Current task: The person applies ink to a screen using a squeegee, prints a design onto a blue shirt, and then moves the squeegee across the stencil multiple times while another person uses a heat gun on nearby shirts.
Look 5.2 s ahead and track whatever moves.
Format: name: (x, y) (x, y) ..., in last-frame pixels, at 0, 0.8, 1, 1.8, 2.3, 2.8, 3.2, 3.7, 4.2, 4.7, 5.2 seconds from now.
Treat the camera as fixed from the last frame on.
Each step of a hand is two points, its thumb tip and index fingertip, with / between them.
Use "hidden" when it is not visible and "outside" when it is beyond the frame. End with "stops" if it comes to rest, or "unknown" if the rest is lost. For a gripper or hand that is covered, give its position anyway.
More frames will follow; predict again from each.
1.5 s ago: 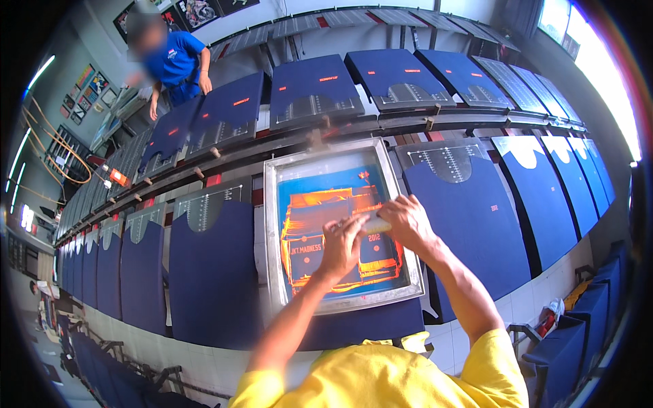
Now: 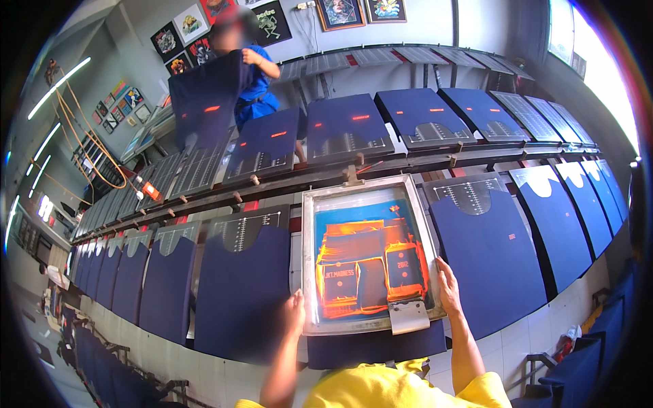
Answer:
metal-framed printing screen: (368, 255) (308, 268) (268, 275) (238, 267) (241, 266) (232, 268) (232, 268) (244, 267) (252, 267) (246, 268) (246, 268)
metal-handled squeegee: (409, 316) (409, 316) (409, 316) (409, 316) (409, 316) (409, 316) (257, 316) (272, 258) (267, 300) (264, 318) (261, 281)
left hand: (300, 293)/(300, 291) (253, 305)/(257, 298) (222, 305)/(227, 299) (201, 289)/(208, 289) (205, 291)/(210, 289) (190, 295)/(194, 288) (247, 334)/(262, 342) (253, 332)/(258, 343) (253, 333)/(257, 344) (241, 326)/(243, 320) (253, 284)/(256, 275)
right hand: (440, 271)/(438, 260) (411, 290)/(402, 273) (359, 294)/(358, 280) (309, 285)/(311, 273) (302, 288)/(310, 276) (280, 313)/(285, 295) (273, 328)/(264, 313) (281, 266)/(280, 253) (280, 311)/(275, 298) (280, 327)/(271, 314) (276, 285)/(272, 279)

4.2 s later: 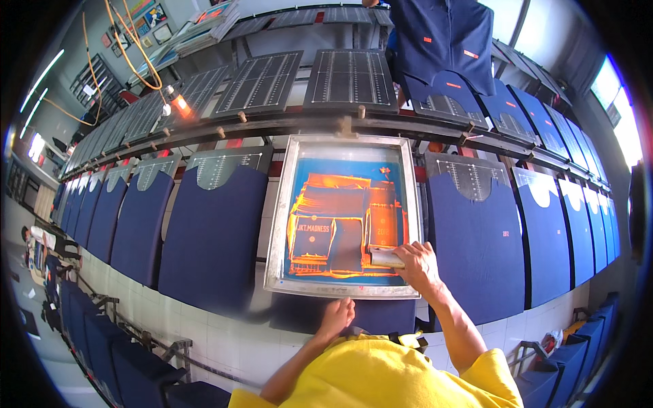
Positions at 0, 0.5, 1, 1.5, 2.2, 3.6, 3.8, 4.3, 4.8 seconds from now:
metal-handled squeegee: (389, 257) (384, 278) (386, 234) (383, 225) (382, 228) (377, 290) stops
left hand: (348, 296)/(352, 309) (361, 291)/(363, 282) (375, 236)/(378, 226) (370, 230)/(378, 218) (372, 232)/(375, 223) unknown
right hand: (397, 269)/(397, 254) (396, 288)/(393, 274) (396, 239)/(396, 231) (394, 231)/(394, 223) (392, 233)/(393, 227) (387, 301)/(394, 279) (403, 294)/(409, 277) (426, 284)/(430, 270) (435, 282)/(437, 268)

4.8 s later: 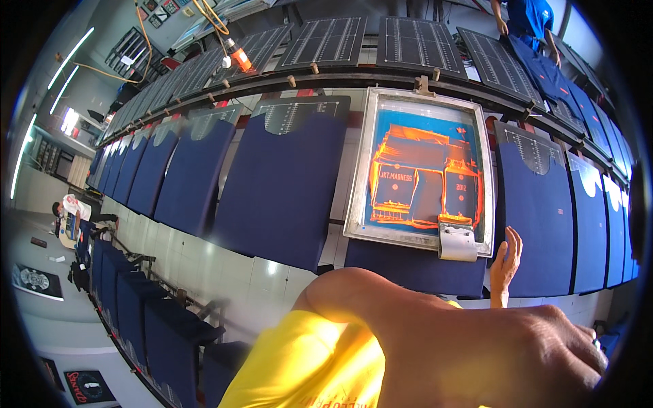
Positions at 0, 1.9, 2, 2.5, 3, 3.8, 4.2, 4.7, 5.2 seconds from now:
metal-framed printing screen: (423, 169) (423, 169) (423, 169) (423, 169) (423, 169) (423, 169) (421, 168) (420, 167) (391, 162)
left hand: outside outside outside outside (474, 268)/(481, 253) (342, 192)/(340, 190) (340, 195)/(339, 193) (349, 194)/(345, 188) (309, 193)/(309, 185)

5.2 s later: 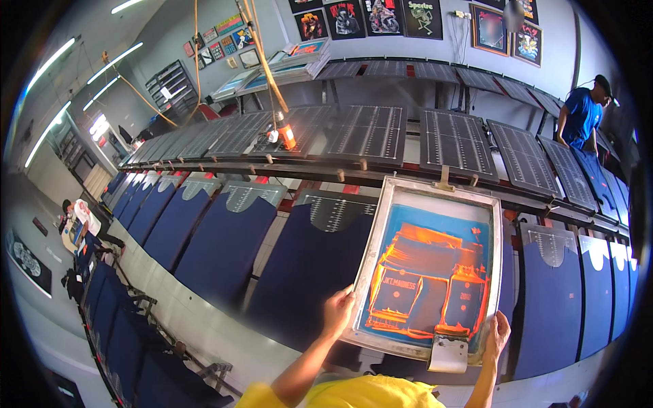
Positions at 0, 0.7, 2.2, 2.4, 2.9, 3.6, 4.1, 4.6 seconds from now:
metal-framed printing screen: (431, 269) (335, 253) (327, 250) (328, 251) stops
metal-handled squeegee: (449, 354) (449, 354) (449, 354) (363, 325) (382, 284) (370, 300) (362, 313) (370, 263)
left hand: (353, 294)/(352, 286) (273, 267)/(276, 263) (266, 265)/(268, 260) (291, 310)/(299, 317) (319, 321)/(322, 333) (318, 322)/(317, 333) (312, 318)/(316, 314) (346, 260)/(353, 252)
right hand: (493, 317)/(495, 312) (408, 297)/(408, 291) (386, 303)/(392, 293) (346, 336)/(348, 314) (367, 293)/(370, 278) (362, 307)/(361, 292) (359, 320)/(353, 302) (370, 269)/(369, 261)

